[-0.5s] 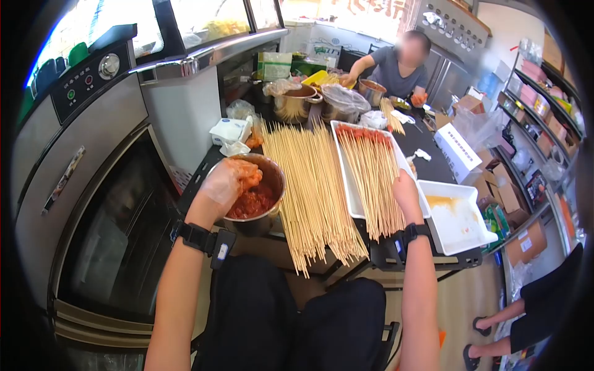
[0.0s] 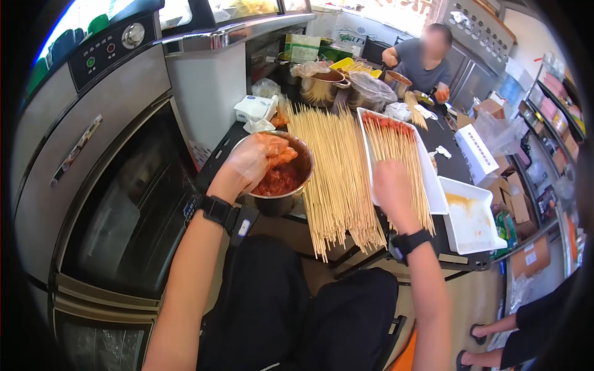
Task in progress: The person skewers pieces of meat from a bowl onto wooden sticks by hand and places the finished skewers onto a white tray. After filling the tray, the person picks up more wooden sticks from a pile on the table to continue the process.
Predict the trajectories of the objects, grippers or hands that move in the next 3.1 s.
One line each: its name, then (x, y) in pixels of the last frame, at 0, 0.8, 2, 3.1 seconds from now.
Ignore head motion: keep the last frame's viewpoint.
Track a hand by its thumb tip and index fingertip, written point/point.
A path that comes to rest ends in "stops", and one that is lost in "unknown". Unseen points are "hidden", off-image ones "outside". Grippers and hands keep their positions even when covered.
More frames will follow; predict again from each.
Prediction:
marinated meat piece: (282, 155) (272, 145) (273, 140) (262, 143)
wooden skewer stick: hidden (356, 159) (302, 246) (277, 248)
left hand: (280, 145)/(288, 143) (259, 123)/(277, 124) (263, 126)/(272, 125) (269, 139)/(269, 143)
right hand: (381, 176)/(380, 172) (356, 196)/(349, 191) (316, 284)/(308, 263) (280, 284)/(283, 256)

